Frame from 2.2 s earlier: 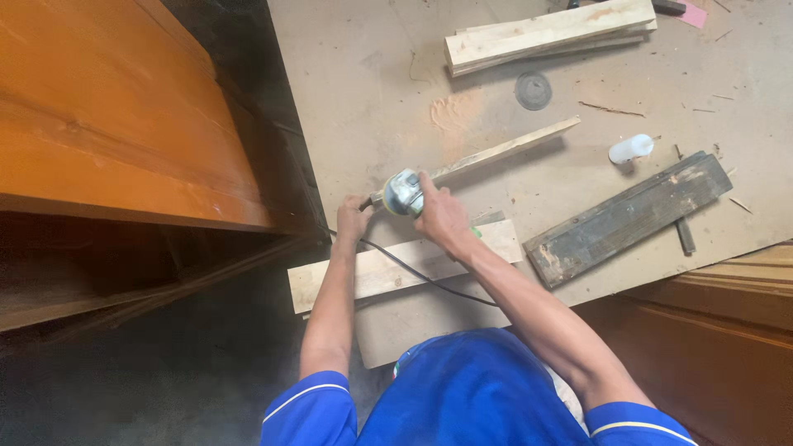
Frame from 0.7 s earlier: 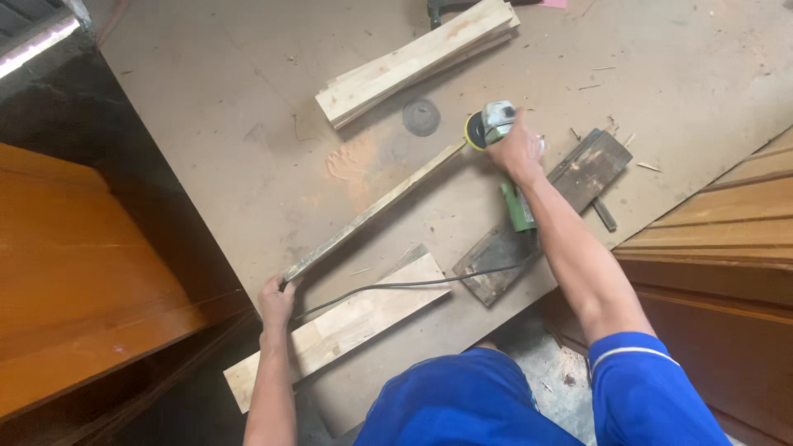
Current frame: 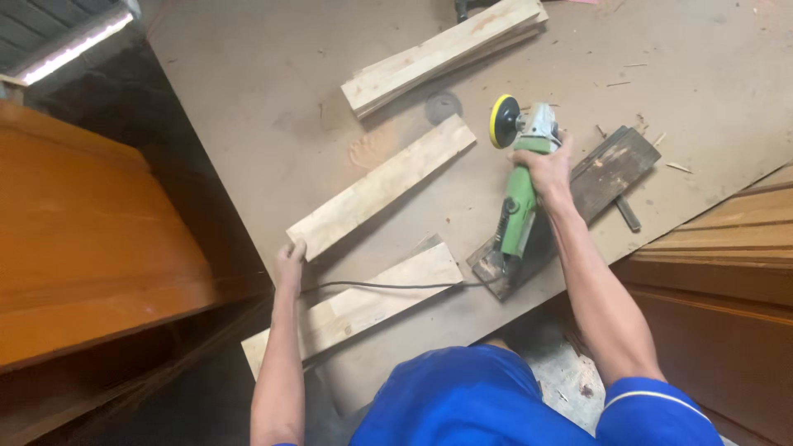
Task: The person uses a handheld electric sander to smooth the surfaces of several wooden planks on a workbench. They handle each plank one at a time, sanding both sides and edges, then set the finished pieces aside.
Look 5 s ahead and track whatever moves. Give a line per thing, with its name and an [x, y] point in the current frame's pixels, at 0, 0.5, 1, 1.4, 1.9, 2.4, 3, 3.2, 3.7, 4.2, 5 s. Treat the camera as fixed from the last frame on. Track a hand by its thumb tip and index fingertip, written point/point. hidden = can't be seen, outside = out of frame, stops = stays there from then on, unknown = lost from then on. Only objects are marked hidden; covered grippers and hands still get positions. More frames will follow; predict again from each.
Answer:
green electric sander with yellow disc: [525, 183] [466, 228] [366, 258] [342, 257] [355, 244] [400, 211] [466, 150] [483, 135] [441, 169] [370, 227] [441, 160]
left hand: [303, 240]/[294, 244] [318, 259]/[309, 238] [316, 250]/[310, 238] [313, 250]/[310, 238] [312, 252]/[311, 240] [310, 256]/[308, 241] [316, 251]/[311, 247] [317, 252]/[310, 248] [312, 250]/[308, 246] stops
right hand: [506, 158]/[545, 132] [442, 223]/[474, 177] [352, 263]/[342, 219] [334, 262]/[318, 224] [346, 247]/[332, 208] [387, 207]/[381, 169] [446, 143]/[461, 102] [462, 128]/[487, 85] [419, 172]/[435, 123] [360, 234]/[350, 193] [430, 158]/[431, 119]

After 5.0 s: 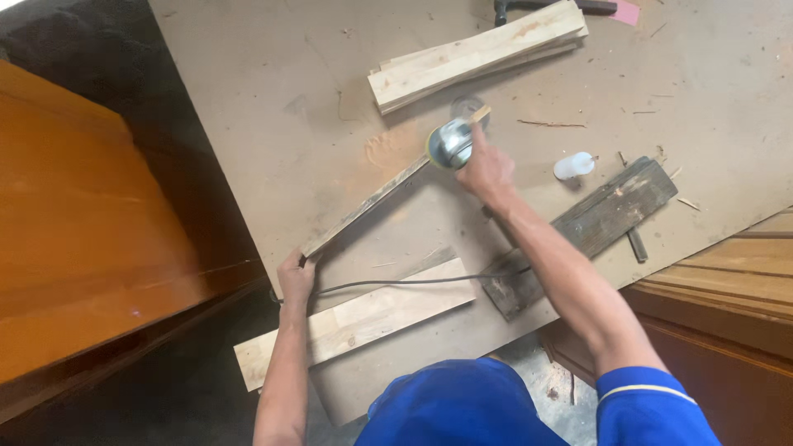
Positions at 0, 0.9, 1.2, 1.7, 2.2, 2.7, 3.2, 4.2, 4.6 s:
green electric sander with yellow disc: [476, 176] [499, 172] [445, 222] [395, 243] [482, 175] [532, 140] [485, 183] [525, 159] [521, 222]
left hand: [315, 255]/[314, 246] [313, 255]/[311, 250] [313, 257]/[312, 246] [312, 258]/[314, 244] [316, 257]/[316, 249] [321, 253]/[314, 256] [316, 254]/[314, 253] [314, 256]/[312, 249] [309, 236]/[301, 240]
right hand: [464, 172]/[471, 131] [479, 167]/[501, 124] [424, 214]/[435, 170] [382, 250]/[374, 202] [464, 170]/[481, 124] [510, 132]/[544, 95] [469, 180]/[487, 134] [506, 147]/[552, 113] [520, 193]/[522, 189]

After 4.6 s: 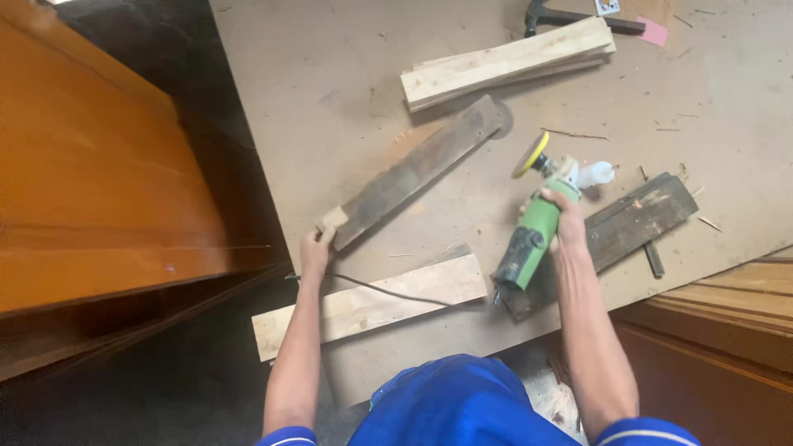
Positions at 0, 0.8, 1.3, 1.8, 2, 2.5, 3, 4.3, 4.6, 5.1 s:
green electric sander with yellow disc: [539, 219] [526, 277] [523, 276] [525, 275] [521, 281] [525, 287] [525, 263] [436, 246] [409, 244] [409, 236]
wooden plank with gray weathered back and pale end patch: [415, 172] [395, 172] [294, 160] [316, 116] stops
pale wooden plank with brown back: [508, 61] [508, 61] [508, 61] [508, 61] [508, 61] [508, 61] [521, 47] [436, 175] stops
left hand: [333, 221]/[324, 226] [324, 214]/[314, 205] [248, 232]/[241, 230] [325, 309]/[323, 261] [348, 345]/[323, 283] [389, 183]/[369, 147] [449, 111]/[444, 63] [363, 218]/[359, 209] stops
right hand: [540, 191]/[542, 188] [530, 254]/[523, 253] [529, 252]/[521, 252] [530, 255]/[522, 253] [530, 258]/[518, 258] [532, 264]/[521, 257] [531, 248]/[516, 246] [417, 247]/[428, 205] [393, 249]/[395, 205] [397, 241]/[395, 200]

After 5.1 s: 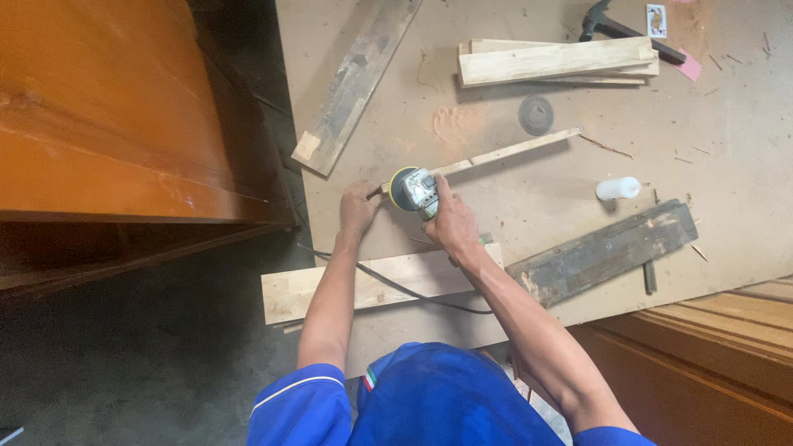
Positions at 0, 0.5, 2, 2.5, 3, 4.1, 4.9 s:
green electric sander with yellow disc: [444, 219] [478, 211] [574, 180] [569, 185] [594, 177] [509, 214] [494, 231]
pale wooden plank with brown back: [477, 160] [483, 159] [489, 160] [487, 158] [486, 157] [471, 154] [469, 143]
left hand: [383, 194]/[385, 185] [385, 196]/[383, 188] [386, 195]/[377, 191] [385, 195]/[375, 191] [380, 195]/[374, 193] [381, 190]/[348, 175] [373, 195]/[370, 181]
right hand: [430, 223]/[436, 180] [463, 207]/[476, 167] [555, 173]/[584, 150] [554, 171]/[587, 141] [578, 165]/[618, 137] [491, 202]/[535, 169] [472, 221]/[505, 183]

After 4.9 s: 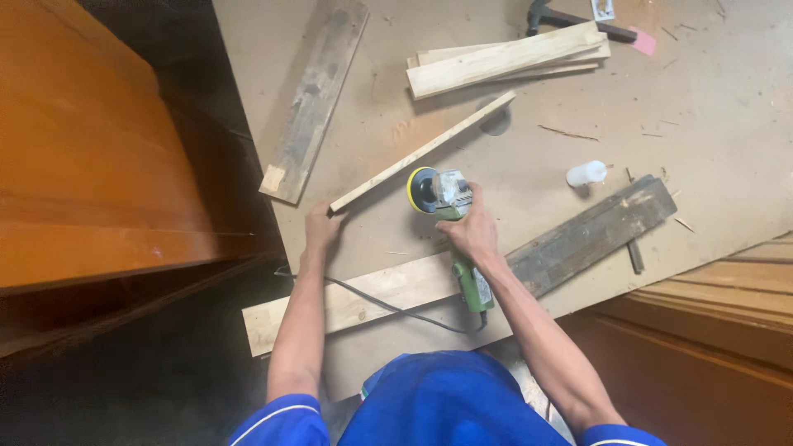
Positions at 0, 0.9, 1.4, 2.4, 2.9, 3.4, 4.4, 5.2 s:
green electric sander with yellow disc: [461, 233] [421, 234] [403, 229] [516, 174] [551, 157] [509, 180] [549, 167] [502, 249]
pale wooden plank with brown back: [424, 151] [439, 157] [442, 158] [433, 165] [428, 168] [432, 166] [435, 160] [277, 123]
left hand: [347, 213]/[343, 200] [357, 212]/[357, 201] [357, 210]/[359, 206] [347, 216]/[349, 207] [356, 209]/[352, 206] [355, 211]/[352, 204] [354, 214]/[348, 207] [246, 198]/[247, 204]
right hand: [437, 227]/[466, 185] [400, 235]/[410, 188] [389, 235]/[391, 187] [503, 167]/[522, 131] [533, 143]/[575, 108] [497, 169]/[519, 136] [543, 140]/[580, 125] [496, 225]/[509, 219]

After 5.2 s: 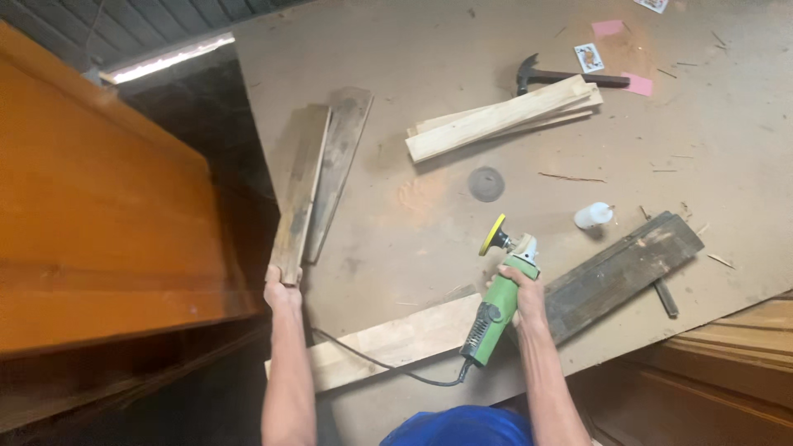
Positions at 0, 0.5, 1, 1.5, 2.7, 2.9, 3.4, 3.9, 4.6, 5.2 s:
green electric sander with yellow disc: [504, 295] [507, 271] [511, 280] [479, 288] [421, 289] [410, 289] [455, 271] [525, 232] [557, 216] [510, 240]
pale wooden plank with brown back: [301, 192] [307, 166] stops
pale wooden plank: [498, 118] [498, 118] [480, 139] [442, 223] [444, 223] stops
left hand: [273, 259]/[275, 264] [357, 185]/[344, 189] [411, 196]/[407, 186] [372, 274]/[362, 270] [378, 268]/[375, 268] [377, 269]/[375, 268] [379, 272]/[372, 269] [369, 273]/[365, 269] [367, 277]/[362, 276] [376, 271]/[369, 271]
right hand: [495, 272]/[509, 265] [501, 244]/[523, 246] [505, 257]/[526, 253] [454, 284]/[492, 251] [407, 288]/[411, 251] [396, 296]/[400, 254] [440, 269]/[449, 233] [512, 227]/[533, 194] [538, 201]/[568, 173] [497, 237]/[512, 200]

